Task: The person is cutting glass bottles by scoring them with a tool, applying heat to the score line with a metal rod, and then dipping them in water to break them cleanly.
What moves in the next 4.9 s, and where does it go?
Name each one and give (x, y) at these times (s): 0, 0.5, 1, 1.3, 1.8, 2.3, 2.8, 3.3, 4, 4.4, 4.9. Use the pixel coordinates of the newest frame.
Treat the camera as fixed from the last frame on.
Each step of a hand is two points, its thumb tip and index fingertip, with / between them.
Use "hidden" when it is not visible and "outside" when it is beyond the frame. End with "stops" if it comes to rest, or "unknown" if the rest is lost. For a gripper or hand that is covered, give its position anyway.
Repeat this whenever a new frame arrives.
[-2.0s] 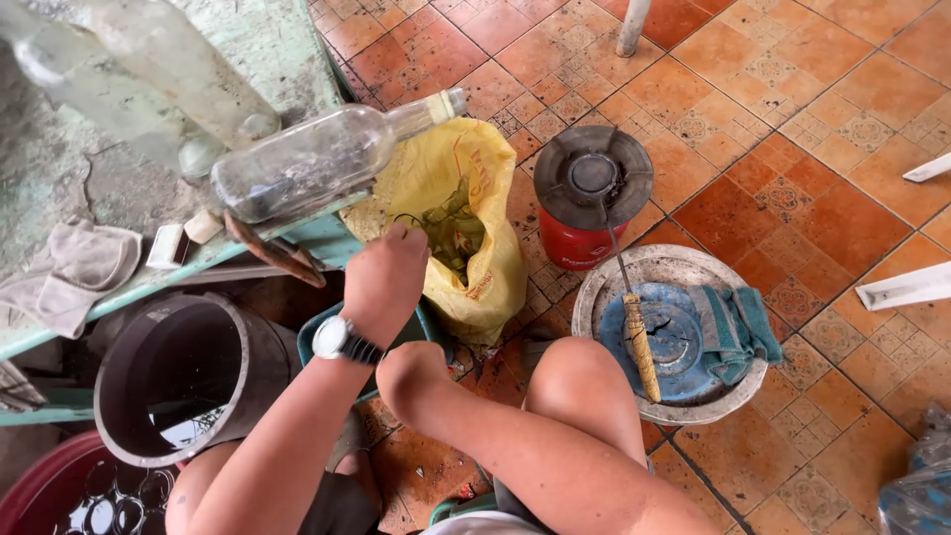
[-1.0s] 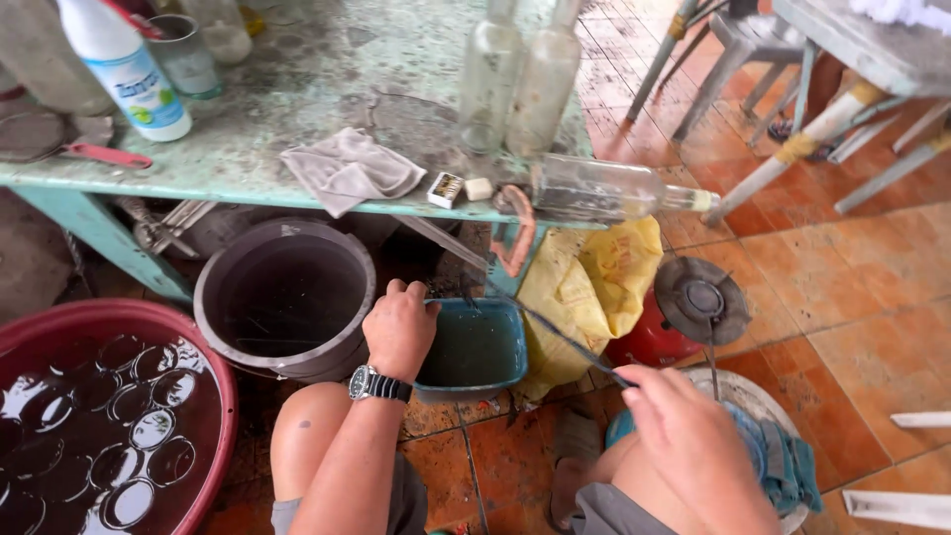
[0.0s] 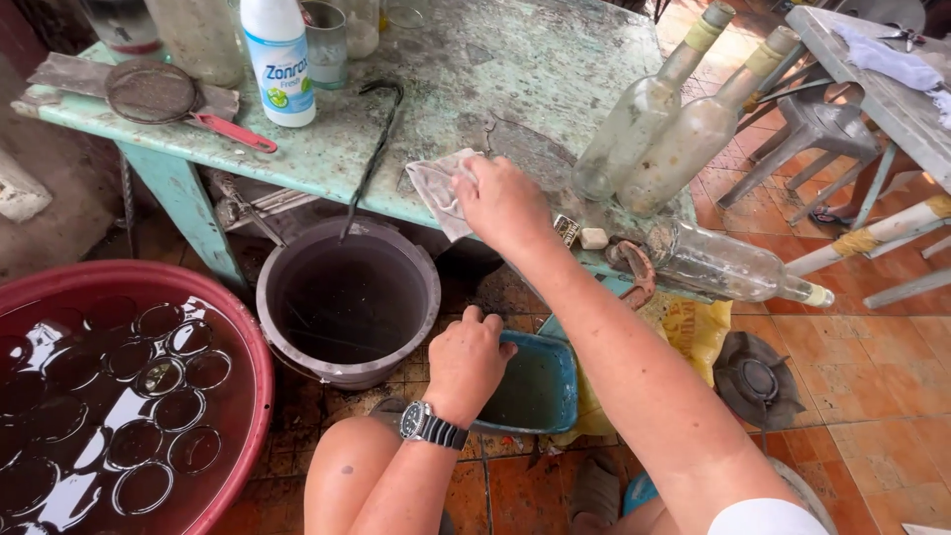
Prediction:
clear glass bottle: (728, 267) (728, 267) (728, 267) (728, 267) (728, 267) (728, 267) (728, 267) (728, 267) (722, 273) (692, 257) (684, 258)
metal ring rod with wooden handle: (764, 477) (764, 477) (764, 477) (764, 477) (764, 477) (764, 477) (764, 477) (763, 478) (832, 410) (697, 396) (676, 389)
light grey cloth rag: (443, 187) (436, 274) (497, 298) (482, 321) (480, 189) (515, 219) stops
left hand: (513, 350)/(490, 337) (414, 275)/(455, 264) (505, 320)/(511, 326) (481, 309)/(499, 333) (466, 299)/(470, 265) (460, 299)/(476, 286) (482, 306)/(493, 309) (533, 321)/(541, 323) (726, 300)/(721, 267) (707, 293)/(705, 231) (686, 291)/(694, 231)
right hand: (457, 178)/(461, 170) (458, 287)/(466, 301) (515, 289)/(500, 280) (510, 311)/(489, 302) (453, 207)/(505, 137) (701, 391)/(703, 394) outside/(811, 532) (755, 516)/(763, 527) (831, 477)/(803, 469) (721, 454)/(678, 466) (686, 443)/(660, 468)

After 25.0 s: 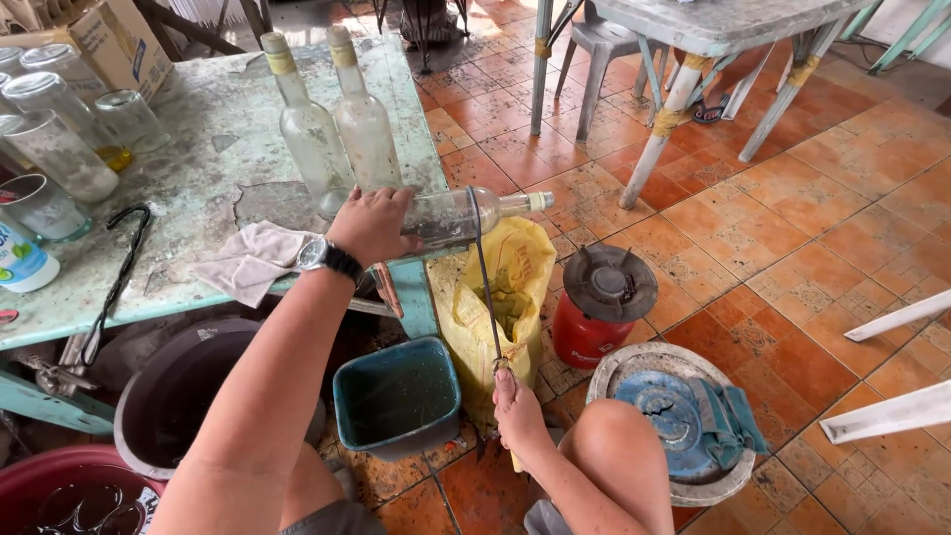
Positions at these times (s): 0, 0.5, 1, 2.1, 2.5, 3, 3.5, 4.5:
clear glass bottle: (449, 217) (445, 219) (445, 217) (390, 395) (394, 389) (332, 365) (316, 370) (303, 373)
metal ring rod with wooden handle: (495, 330) (495, 331) (523, 335) (554, 321) (554, 319) (590, 282) (682, 317) (639, 358)
left hand: (419, 244)/(415, 190) (413, 256)/(409, 199) (418, 248)/(406, 192) (379, 404)/(385, 368) (391, 401)/(392, 366) (326, 384)/(297, 349) (311, 393)/(287, 355) (303, 395)/(274, 359)
right hand: (503, 367)/(498, 402) (504, 368)/(499, 402) (530, 365)/(511, 399) (558, 352)/(530, 376) (555, 353)/(529, 377) (581, 329)/(572, 336) (680, 372)/(687, 365) (644, 398)/(659, 392)

